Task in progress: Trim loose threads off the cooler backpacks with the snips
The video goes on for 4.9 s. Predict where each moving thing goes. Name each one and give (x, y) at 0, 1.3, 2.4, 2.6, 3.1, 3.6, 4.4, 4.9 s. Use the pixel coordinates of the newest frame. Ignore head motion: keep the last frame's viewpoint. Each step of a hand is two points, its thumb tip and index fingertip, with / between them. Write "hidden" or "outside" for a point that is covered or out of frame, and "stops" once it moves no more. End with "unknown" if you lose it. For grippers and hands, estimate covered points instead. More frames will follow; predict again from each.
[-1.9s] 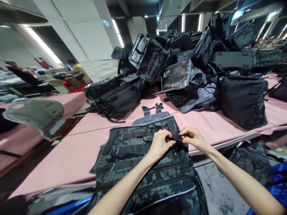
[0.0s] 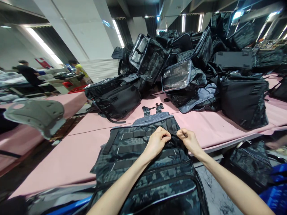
camouflage cooler backpack: (146, 167) (147, 166) (137, 177) (84, 182) (114, 158) (111, 158) (113, 152) (115, 151)
black thread snips: (182, 136) (213, 116) (100, 125) (117, 71) (192, 149) (193, 148) (170, 138) (162, 139)
left hand: (169, 138)/(171, 139) (174, 130)/(177, 129) (83, 206)/(94, 199) outside/(7, 185) (72, 147)/(88, 138) (111, 143)/(110, 124) (152, 144)/(148, 146) (153, 146)/(147, 147)
right hand: (179, 134)/(180, 137) (198, 116)/(197, 114) (93, 125)/(103, 125) (98, 81)/(107, 83) (176, 152)/(179, 151) (180, 149)/(180, 149) (172, 138)/(171, 135) (167, 135)/(163, 134)

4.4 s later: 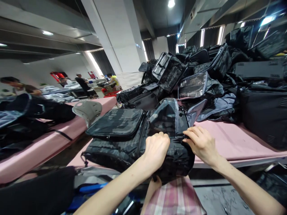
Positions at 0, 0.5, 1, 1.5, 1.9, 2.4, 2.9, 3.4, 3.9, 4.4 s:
camouflage cooler backpack: (141, 140) (142, 140) (143, 140) (143, 139) (142, 139) (144, 138) (149, 143) (140, 147) stops
black thread snips: (183, 137) (176, 136) (176, 135) (176, 136) (193, 128) (183, 135) (201, 128) (193, 136) (181, 142) (179, 141)
left hand: (168, 140)/(165, 142) (169, 142)/(164, 142) (165, 139)/(164, 141) (167, 140)/(167, 145) (182, 138)/(180, 140) (173, 136)/(175, 138) (185, 132)/(181, 132) (161, 142)/(161, 145) (167, 148)/(166, 149) (167, 149)/(166, 150)
right hand: (185, 137)/(184, 134) (181, 133)/(177, 133) (180, 134)/(175, 134) (181, 133)/(179, 133) (192, 130)/(191, 127) (188, 135)/(186, 133) (193, 131)/(193, 127) (185, 134)/(187, 134) (182, 141)/(184, 141) (182, 140)/(185, 142)

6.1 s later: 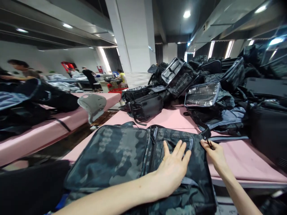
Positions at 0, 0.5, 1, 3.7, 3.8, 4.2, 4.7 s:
camouflage cooler backpack: (143, 170) (142, 159) (196, 137) (150, 166) (156, 168) (161, 170) (159, 167)
black thread snips: (210, 145) (214, 141) (212, 57) (215, 126) (217, 126) (187, 122) (180, 119)
left hand: (182, 170)/(190, 152) (179, 140)/(181, 138) (138, 91)/(141, 92) unknown
right hand: (202, 141)/(205, 149) (205, 137)/(204, 134) (195, 60)/(191, 65) (206, 125)/(210, 133) (205, 124)/(211, 133) (183, 124)/(183, 122) (173, 124)/(173, 118)

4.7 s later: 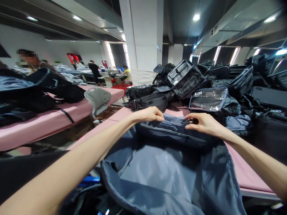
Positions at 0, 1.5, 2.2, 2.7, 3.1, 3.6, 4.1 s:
camouflage cooler backpack: (170, 166) (169, 167) (172, 170) (177, 167) (178, 167) (183, 165) (179, 159)
black thread snips: (192, 121) (174, 120) (182, 124) (200, 120) (200, 121) (206, 122) (202, 122)
left hand: (163, 120)/(162, 123) (163, 122)/(166, 123) (174, 127)/(173, 129) (194, 133)/(187, 135) (183, 136)/(177, 137) (152, 128)/(152, 130) (138, 114)/(135, 117)
right hand: (185, 126)/(184, 120) (176, 119)/(177, 119) (187, 123)/(188, 123) (195, 124)/(198, 125) (195, 124)/(199, 127) (198, 124)/(200, 127) (189, 124)/(190, 120)

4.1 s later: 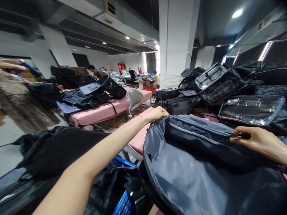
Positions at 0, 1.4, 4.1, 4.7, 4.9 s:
camouflage cooler backpack: (209, 170) (198, 168) (228, 181) (223, 175) (225, 176)
black thread snips: (242, 136) (168, 117) hidden (239, 173) (239, 177)
left hand: (169, 115)/(166, 118) (164, 121)/(159, 119) (219, 137)/(220, 143) (219, 143)/(215, 145) (214, 138)/(212, 140)
right hand: (224, 135)/(225, 130) (170, 118)/(173, 118) unknown

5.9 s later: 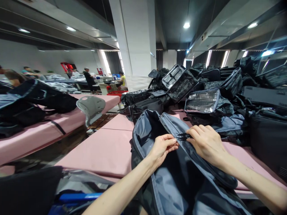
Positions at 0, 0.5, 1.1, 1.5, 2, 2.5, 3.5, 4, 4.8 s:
camouflage cooler backpack: (182, 166) (181, 168) (181, 168) (182, 165) (184, 167) (184, 167) (186, 169) (186, 173) (197, 180)
black thread snips: (183, 137) (182, 139) (182, 142) (183, 137) (184, 142) (183, 140) (206, 140) (189, 183) (225, 156)
left hand: (179, 140)/(175, 140) (178, 140)/(175, 141) (177, 142)/(174, 141) (175, 137)/(173, 130) (173, 138)/(175, 140) (170, 136)/(173, 139) (179, 133)/(180, 132) (183, 139)/(175, 147) (198, 140)/(194, 149)
right hand: (189, 137)/(189, 135) (189, 138)/(189, 138) (187, 141)/(185, 139) (186, 136)/(184, 134) (189, 141)/(188, 139) (186, 138)/(185, 139) (200, 142)/(196, 136) (201, 165)/(195, 169) (221, 156)/(221, 155)

